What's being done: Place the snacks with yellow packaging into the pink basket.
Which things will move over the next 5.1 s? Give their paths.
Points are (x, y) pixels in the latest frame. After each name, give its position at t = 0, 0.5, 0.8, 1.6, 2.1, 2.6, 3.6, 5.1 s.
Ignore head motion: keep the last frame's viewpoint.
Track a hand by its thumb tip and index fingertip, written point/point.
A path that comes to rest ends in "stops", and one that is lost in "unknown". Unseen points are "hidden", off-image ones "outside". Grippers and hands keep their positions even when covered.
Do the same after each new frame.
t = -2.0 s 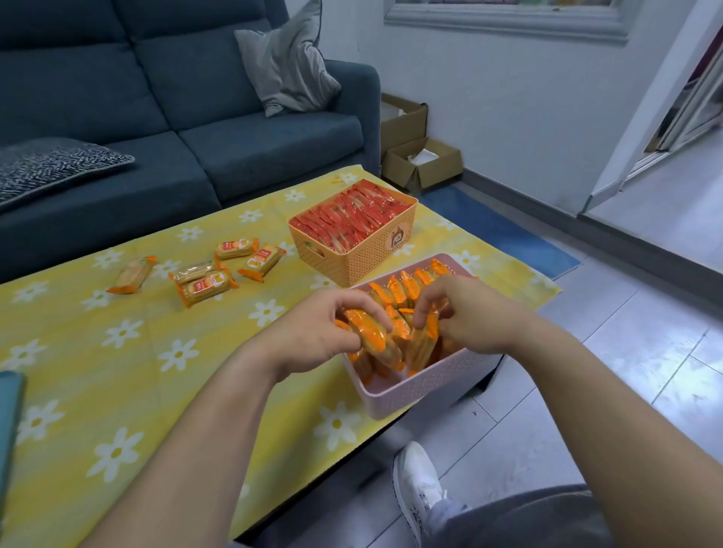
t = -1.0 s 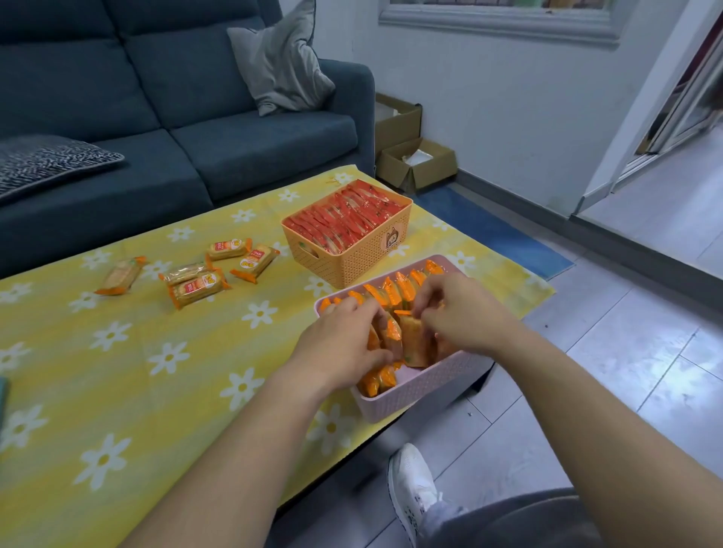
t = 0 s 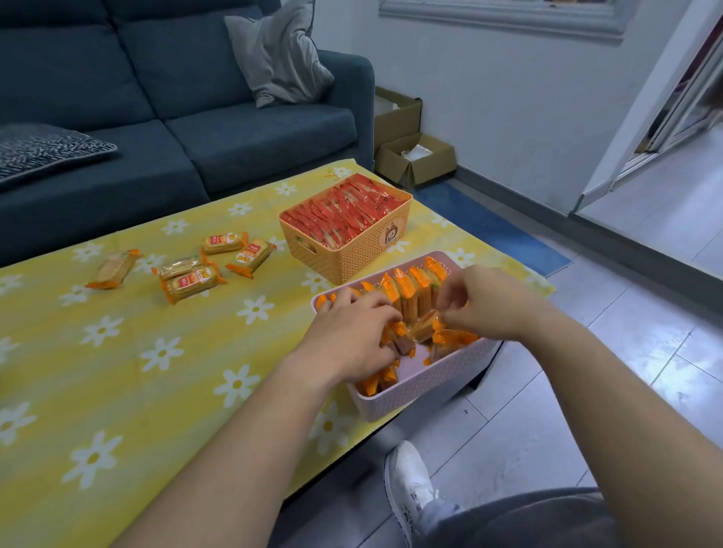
yellow snack packet: (425, 329) (414, 348) (428, 329) (426, 328) (444, 335) (425, 338) hidden hidden
left hand: (398, 345)/(402, 313) (388, 348)/(401, 291) (410, 334)/(400, 338) (411, 347)/(403, 305) (410, 342)/(419, 302) (410, 347)/(416, 300) (426, 336)/(418, 311) (422, 323)/(439, 333)
right hand: (439, 314)/(439, 313) (413, 319)/(418, 324) (429, 302)/(418, 317) (412, 294)/(434, 304) (438, 346)/(442, 322) (408, 299)/(437, 318) (461, 312)/(457, 310) (471, 313)/(444, 292)

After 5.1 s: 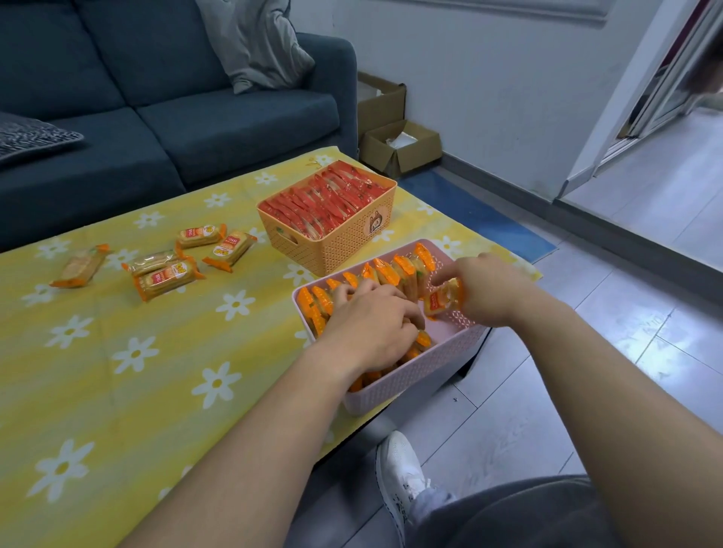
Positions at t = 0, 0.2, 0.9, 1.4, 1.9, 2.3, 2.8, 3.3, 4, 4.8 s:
bunch of three yellow snack packets: (164, 273) (164, 273) (164, 273) (164, 273) (154, 266) (167, 244) (70, 258) (85, 270) (385, 272) (395, 293)
bunch of two yellow snack packets: (216, 243) (216, 243) (216, 243) (216, 243) (198, 243) (194, 225) (151, 231) (113, 236) (415, 268) (419, 276)
yellow snack packet: (443, 298) (438, 302) (429, 325) hidden hidden hidden hidden hidden hidden hidden
left hand: (408, 314)/(426, 324) (407, 317)/(428, 323) (392, 317)/(414, 301) (232, 298)/(236, 285) (176, 287)/(177, 260) (179, 259)/(162, 239) (93, 257)/(62, 263) (107, 249)/(112, 259) (407, 299)/(360, 238) (387, 256)/(387, 227)
right hand: (458, 301)/(430, 280) (444, 296)/(428, 278) (434, 307)/(446, 324) (259, 282)/(264, 296) (222, 262)/(206, 244) (194, 236)/(210, 219) (138, 251)/(169, 234) (88, 247)/(114, 246) (377, 273)/(406, 280) (444, 271)/(425, 232)

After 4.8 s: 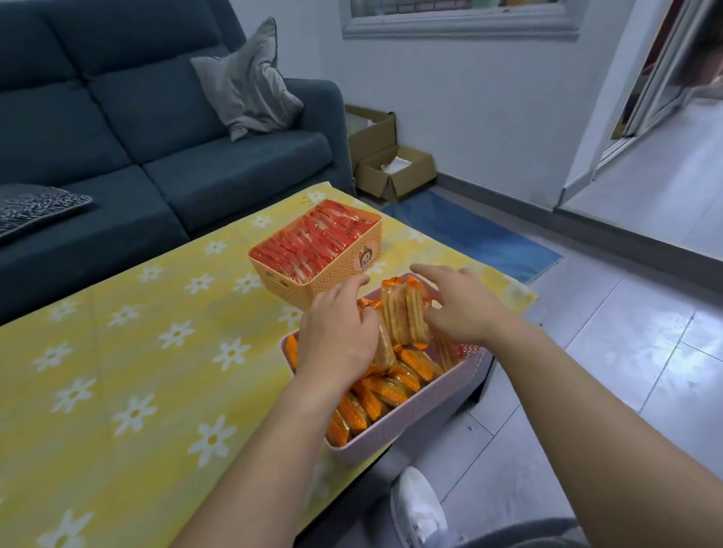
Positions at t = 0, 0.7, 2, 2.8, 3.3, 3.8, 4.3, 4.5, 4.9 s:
bunch of two yellow snack packets: (404, 313) (417, 319) (394, 313) (418, 319) (412, 307) hidden hidden hidden hidden
yellow snack packet: (445, 348) (445, 348) (445, 348) (445, 348) (445, 348) (444, 346) (437, 323) (438, 312) (450, 346)
left hand: (366, 299)/(366, 269) (387, 307)/(388, 283) (366, 317)/(379, 308) (384, 323)/(398, 329) (383, 322)/(396, 330) (394, 319)/(412, 316) (402, 324)/(415, 308) (404, 326)/(418, 309) (407, 329)/(423, 313)
right hand: (428, 307)/(407, 268) (414, 302)/(415, 292) (393, 325)/(399, 301) (419, 322)/(406, 301) (412, 307)/(424, 304) (454, 330)/(420, 312) (444, 280)/(438, 289) (442, 276)/(435, 281) (429, 303)/(429, 296)

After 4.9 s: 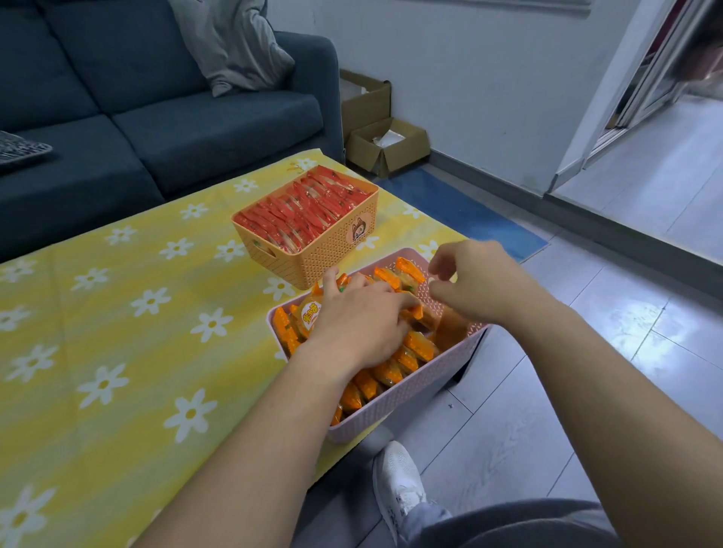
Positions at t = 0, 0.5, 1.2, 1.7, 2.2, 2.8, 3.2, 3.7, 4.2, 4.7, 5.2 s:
yellow snack packet: (450, 325) (446, 303) (430, 293) (422, 302) hidden hidden hidden hidden hidden hidden hidden
yellow snack packet: hidden hidden hidden hidden (344, 302) (459, 295) (442, 317) hidden hidden hidden hidden
yellow snack packet: (312, 313) (312, 313) (312, 313) (312, 313) (329, 332) (353, 280) (405, 257) (450, 263) (474, 272) (453, 314) hidden
left hand: (406, 305)/(421, 290) (407, 305)/(423, 289) (400, 305)/(421, 291) (402, 294)/(420, 273) (316, 322)/(317, 276) (356, 268)/(341, 247) (413, 243)/(384, 223) (441, 244)/(431, 238) (430, 327)/(432, 309) (429, 321)/(435, 313) (328, 318)/(270, 317)
right hand: (430, 280)/(430, 272) (448, 289)/(445, 261) (429, 287)/(422, 271) (439, 279)/(420, 276) (340, 308)/(350, 289) (453, 291)/(458, 267) (431, 335)/(441, 324) (440, 294)/(436, 237) (472, 255)/(475, 250) (440, 280)/(450, 283) (433, 296)/(447, 314)

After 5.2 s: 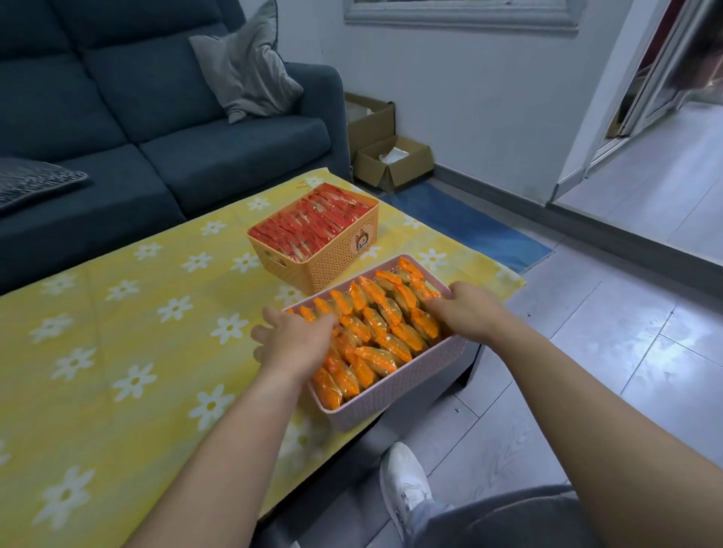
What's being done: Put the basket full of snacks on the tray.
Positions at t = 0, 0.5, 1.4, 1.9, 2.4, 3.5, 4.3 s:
pink plastic basket: (375, 341) (247, 336) outside outside outside stops
orange basket of red snacks: (314, 236) (314, 236) (314, 236) (314, 236) (314, 236) (319, 238) (102, 349)
left hand: (332, 317)/(281, 317) (170, 326)/(172, 331) outside outside outside (291, 244)/(285, 254) outside
right hand: (426, 297)/(440, 313) (314, 289)/(341, 300) outside outside (29, 383)/(71, 349) (346, 211)/(369, 200) (142, 293)/(168, 301)

